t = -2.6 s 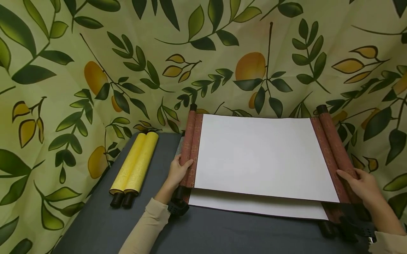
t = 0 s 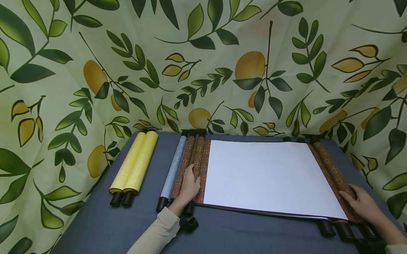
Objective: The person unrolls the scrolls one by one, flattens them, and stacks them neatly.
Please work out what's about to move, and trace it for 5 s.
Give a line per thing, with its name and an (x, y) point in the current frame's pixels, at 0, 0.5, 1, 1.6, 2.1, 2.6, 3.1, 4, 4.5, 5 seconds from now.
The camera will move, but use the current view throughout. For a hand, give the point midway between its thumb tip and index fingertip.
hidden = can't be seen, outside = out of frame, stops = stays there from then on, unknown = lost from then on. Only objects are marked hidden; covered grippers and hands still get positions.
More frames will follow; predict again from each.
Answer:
yellow scroll with white paper: (135, 162) (135, 162) (135, 162) (135, 162) (135, 162) (135, 162) (135, 162) (136, 160) (141, 158) (147, 148)
left hand: (198, 171) (201, 173) (202, 173) (189, 162) (164, 153) (138, 156) (120, 166) (127, 172) (136, 170) (145, 163)

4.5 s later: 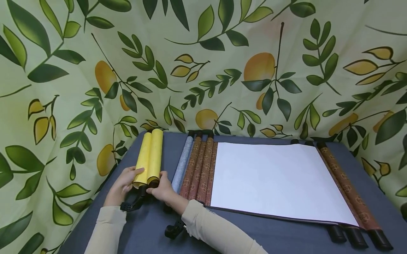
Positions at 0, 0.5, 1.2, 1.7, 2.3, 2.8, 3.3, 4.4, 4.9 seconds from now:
yellow scroll with white paper: (149, 158) (155, 148) (180, 132) (206, 127) (226, 120) (235, 126) (237, 126) (243, 124) (242, 127)
left hand: (143, 169) (153, 163) (182, 152) (206, 148) (227, 140) (235, 147) (239, 149) (231, 142) (234, 144)
right hand: (152, 183) (167, 177) (201, 170) (218, 173) (236, 161) (239, 160) (246, 158) stops

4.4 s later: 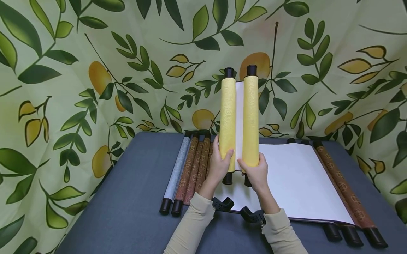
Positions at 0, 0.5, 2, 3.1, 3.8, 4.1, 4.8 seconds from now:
right hand: (247, 159) (245, 160) (256, 156) (257, 155) (263, 154) stops

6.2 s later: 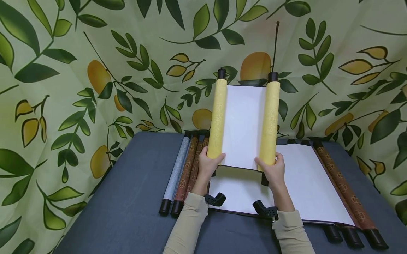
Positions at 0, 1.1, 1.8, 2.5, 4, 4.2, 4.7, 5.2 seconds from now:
left hand: (222, 152) (214, 149) (211, 156) (210, 156) (203, 155) (203, 155) (203, 153) (201, 153)
right hand: (267, 156) (268, 156) (271, 162) (278, 160) (282, 161) stops

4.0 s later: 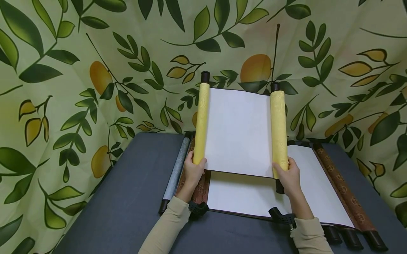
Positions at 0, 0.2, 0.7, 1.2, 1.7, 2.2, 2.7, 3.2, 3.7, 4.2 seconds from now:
right hand: (282, 162) (281, 162) (282, 160) (282, 162) (281, 164) (285, 161) (285, 160) (290, 160) (291, 161) (293, 162)

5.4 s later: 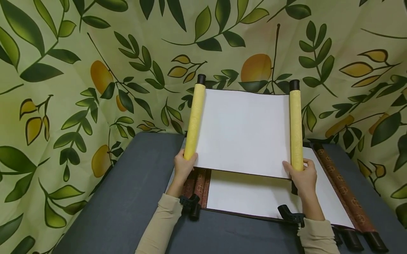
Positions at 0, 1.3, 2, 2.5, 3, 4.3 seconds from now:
left hand: (195, 154) (189, 149) (191, 151) (188, 149) (186, 149) (183, 150)
right hand: (298, 162) (300, 161) (302, 161) (305, 162) (306, 161) (311, 162)

